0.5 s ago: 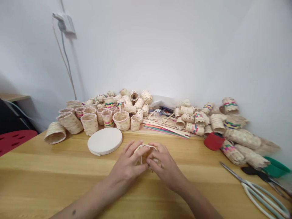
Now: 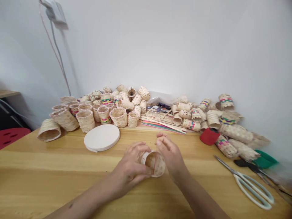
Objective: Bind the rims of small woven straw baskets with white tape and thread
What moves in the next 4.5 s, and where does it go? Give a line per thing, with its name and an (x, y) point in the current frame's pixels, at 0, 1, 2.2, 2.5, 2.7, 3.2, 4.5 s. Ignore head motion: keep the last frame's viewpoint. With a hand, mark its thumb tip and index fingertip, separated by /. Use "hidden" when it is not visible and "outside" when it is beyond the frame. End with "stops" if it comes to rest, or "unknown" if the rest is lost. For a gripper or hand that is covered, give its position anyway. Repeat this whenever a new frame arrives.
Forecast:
woven straw basket with white-taped rim: (151, 164) (142, 175) (138, 168) (139, 155) (138, 150) (139, 150) (136, 164)
thin red thread: (154, 164) (148, 170) (143, 160) (146, 148) (146, 149) (147, 153) (145, 163)
left hand: (148, 170)/(152, 174) (141, 167)/(139, 171) (142, 161)/(142, 162) (138, 162)/(142, 137) (140, 160)/(142, 137) (138, 158)/(144, 144) (139, 162)/(146, 144)
right hand: (155, 141)/(155, 146) (155, 167)/(154, 166) (146, 163)/(145, 163) (147, 158)/(145, 163) (149, 155)/(145, 150) (154, 154)/(149, 160) (150, 161)/(145, 168)

